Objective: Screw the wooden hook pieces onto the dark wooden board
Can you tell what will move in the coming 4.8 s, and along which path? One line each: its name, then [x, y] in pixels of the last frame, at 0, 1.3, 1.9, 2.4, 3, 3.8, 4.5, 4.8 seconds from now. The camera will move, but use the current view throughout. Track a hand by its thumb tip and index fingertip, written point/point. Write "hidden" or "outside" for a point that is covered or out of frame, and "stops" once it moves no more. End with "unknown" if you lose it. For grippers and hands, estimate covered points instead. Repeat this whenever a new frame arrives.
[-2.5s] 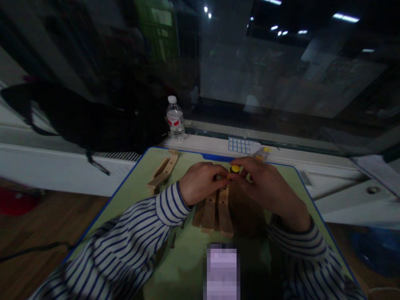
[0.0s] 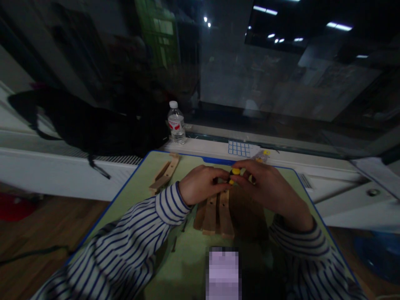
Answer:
right hand: [235, 179]/[232, 170] [234, 179]/[229, 168] [236, 179]/[229, 168] [235, 180]/[230, 170] [238, 181]/[225, 166] [234, 181]/[229, 172] [237, 181]/[225, 170] [236, 180]/[227, 169]

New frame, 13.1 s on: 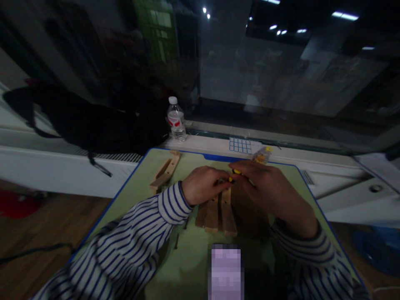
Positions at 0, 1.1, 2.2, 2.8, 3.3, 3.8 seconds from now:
left hand: [230, 185]/[232, 182] [230, 184]/[230, 182] [231, 185]/[228, 184] [230, 186]/[233, 185] [231, 185]/[229, 182] [229, 200]/[228, 191]

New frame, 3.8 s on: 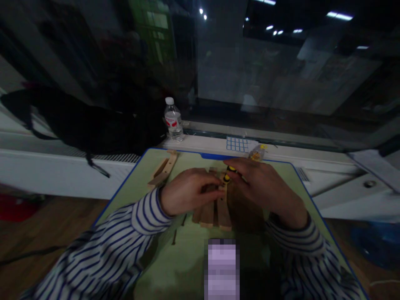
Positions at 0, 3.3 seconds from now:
yellow and black screwdriver: [229, 172] [227, 164]
right hand: [233, 175]/[224, 164] [239, 167]/[223, 171]

